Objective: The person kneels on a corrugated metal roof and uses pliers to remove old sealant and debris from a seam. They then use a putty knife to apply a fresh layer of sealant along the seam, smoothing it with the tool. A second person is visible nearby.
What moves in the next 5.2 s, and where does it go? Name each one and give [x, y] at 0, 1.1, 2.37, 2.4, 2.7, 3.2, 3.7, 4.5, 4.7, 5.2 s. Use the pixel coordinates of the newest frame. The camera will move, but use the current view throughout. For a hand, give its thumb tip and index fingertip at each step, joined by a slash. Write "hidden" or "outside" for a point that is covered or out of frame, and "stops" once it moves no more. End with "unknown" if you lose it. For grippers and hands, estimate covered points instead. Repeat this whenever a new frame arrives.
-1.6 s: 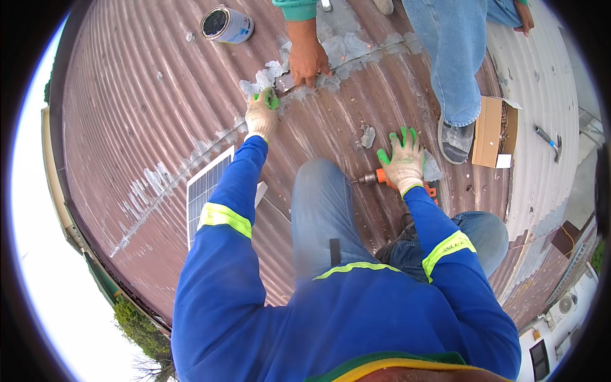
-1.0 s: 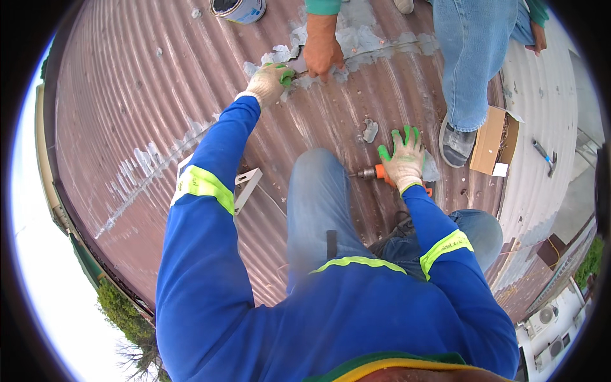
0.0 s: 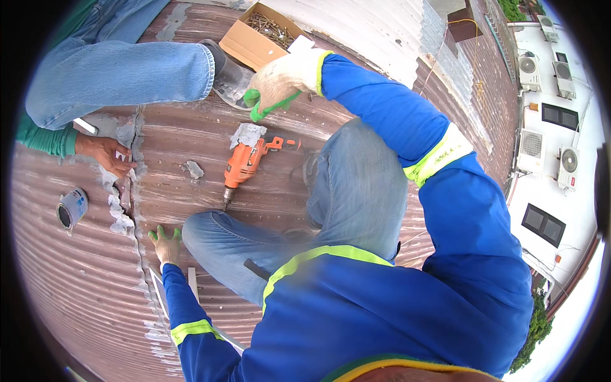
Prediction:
red-handled tin snips: hidden [369, 178] [309, 48] [256, 72] [159, 206] [156, 194] stops
left hand: [178, 231]/[157, 227] [176, 213]/[152, 214] [255, 158]/[204, 126] [255, 160]/[194, 124] [155, 202]/[155, 193] [153, 194]/[156, 184] [146, 180]/[154, 182] [146, 178]/[155, 177] stops
right hand: [259, 117]/[260, 108] [374, 190]/[379, 179] [342, 77]/[327, 47] [297, 91]/[280, 59] [167, 208]/[167, 188] [169, 204]/[180, 199] [167, 197]/[180, 190] [157, 206]/[173, 193] stops

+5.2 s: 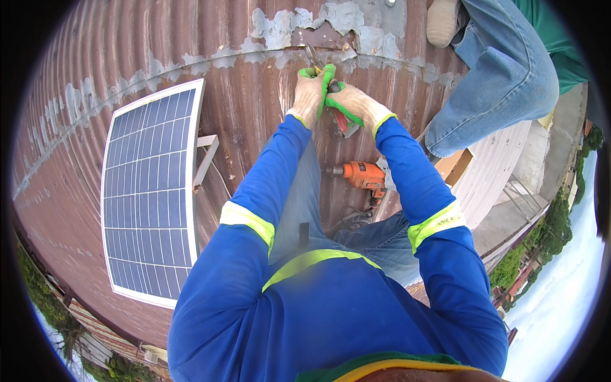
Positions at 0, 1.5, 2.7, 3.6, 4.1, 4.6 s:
red-handled tin snips: [323, 81] [377, 125] [387, 110] stops
left hand: [332, 67]/[330, 76] [268, 101]/[242, 82] unknown
right hand: [317, 97]/[332, 108] [365, 142]/[391, 128] [361, 126]/[394, 104] [359, 127]/[392, 102] unknown

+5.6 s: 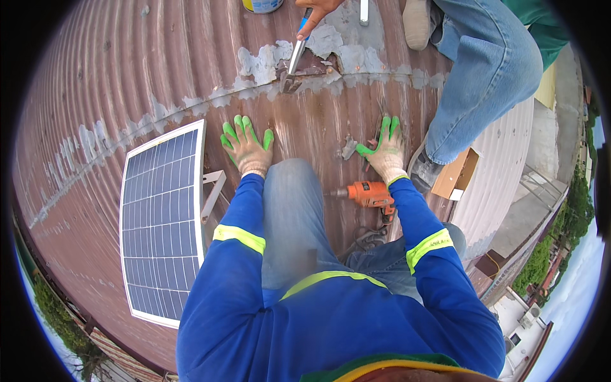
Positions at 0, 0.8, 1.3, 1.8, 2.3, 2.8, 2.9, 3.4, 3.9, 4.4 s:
red-handled tin snips: [381, 124] [381, 124] [381, 124] [381, 124] [381, 124] [381, 124] [381, 124] [381, 124] [381, 124] [310, 160]

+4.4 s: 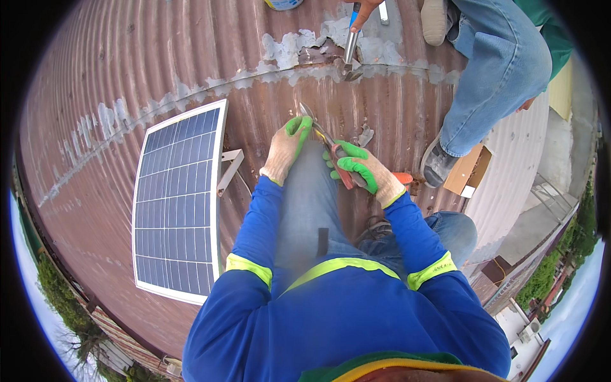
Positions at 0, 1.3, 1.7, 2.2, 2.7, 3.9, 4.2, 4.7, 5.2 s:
red-handled tin snips: [327, 141] [284, 102] [283, 104] [285, 103] [287, 102] [283, 107] [286, 103] [288, 95] [292, 95]
left hand: [304, 123]/[302, 124] [290, 85]/[297, 94] [291, 86]/[296, 95] [292, 86]/[294, 96] [297, 87]/[294, 98] [277, 59]/[277, 58] [279, 59]/[274, 59] [282, 57]/[276, 61] [284, 58]/[279, 60]
right hand: [344, 163]/[331, 148] [272, 119]/[284, 120] [275, 119]/[293, 103] [270, 119]/[292, 102] [273, 117]/[287, 103] [288, 112]/[270, 118] [296, 110]/[272, 118] [306, 103]/[273, 111] [309, 102]/[277, 110]

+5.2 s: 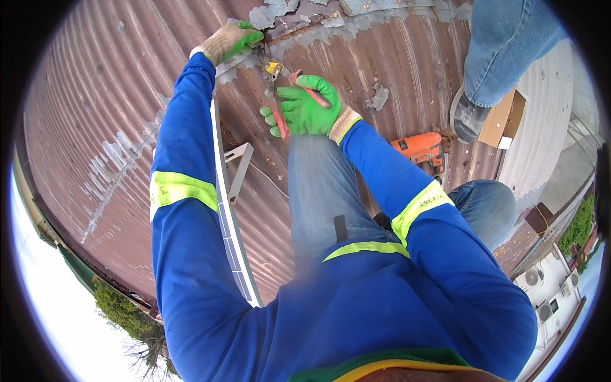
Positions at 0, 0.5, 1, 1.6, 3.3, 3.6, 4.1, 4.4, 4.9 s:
red-handled tin snips: [277, 76] [286, 71] [304, 87] [322, 59] [357, 102] [376, 89] hidden hidden hidden
left hand: [262, 35]/[259, 38] [266, 38]/[258, 40] [280, 37]/[256, 33] [277, 43]/[274, 29] [268, 50]/[261, 41] [272, 44]/[260, 32] [274, 42]/[261, 34] [272, 40]/[261, 33] [269, 39]/[262, 29]
right hand: [301, 77]/[270, 94] [318, 68]/[279, 90] [330, 102]/[300, 108] [326, 99]/[339, 65] [363, 139]/[372, 101] [381, 126]/[397, 90] [283, 42]/[294, 43] [279, 37]/[292, 35] [281, 35]/[293, 32]

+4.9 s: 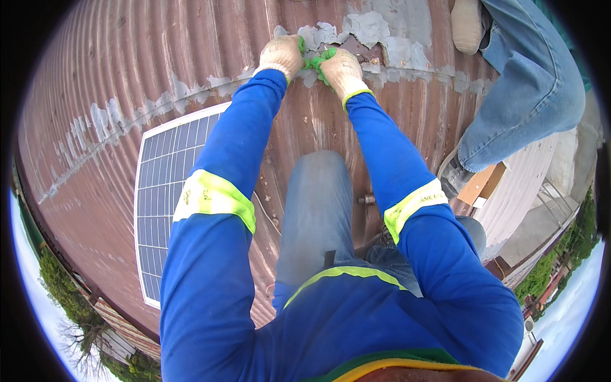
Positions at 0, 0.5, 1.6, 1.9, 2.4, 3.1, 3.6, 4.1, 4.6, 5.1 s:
red-handled tin snips: hidden hidden [384, 135] [384, 135] [384, 135] [383, 142] [324, 99] [318, 97] [316, 97] [317, 90]
left hand: [300, 60]/[296, 47] [300, 55]/[296, 45] [322, 93]/[319, 67] [316, 104]/[293, 78] [332, 108]/[307, 78] [316, 106]/[298, 82] [312, 104]/[302, 85] [309, 104]/[302, 84] stops
right hand: [313, 60]/[322, 60] [317, 59]/[324, 59] [363, 222]/[367, 199] [377, 200]/[402, 173] [372, 167]/[404, 132] [382, 167]/[394, 141] [322, 126]/[336, 108] [311, 123]/[335, 105] [308, 123]/[329, 106] [310, 108]/[316, 108]

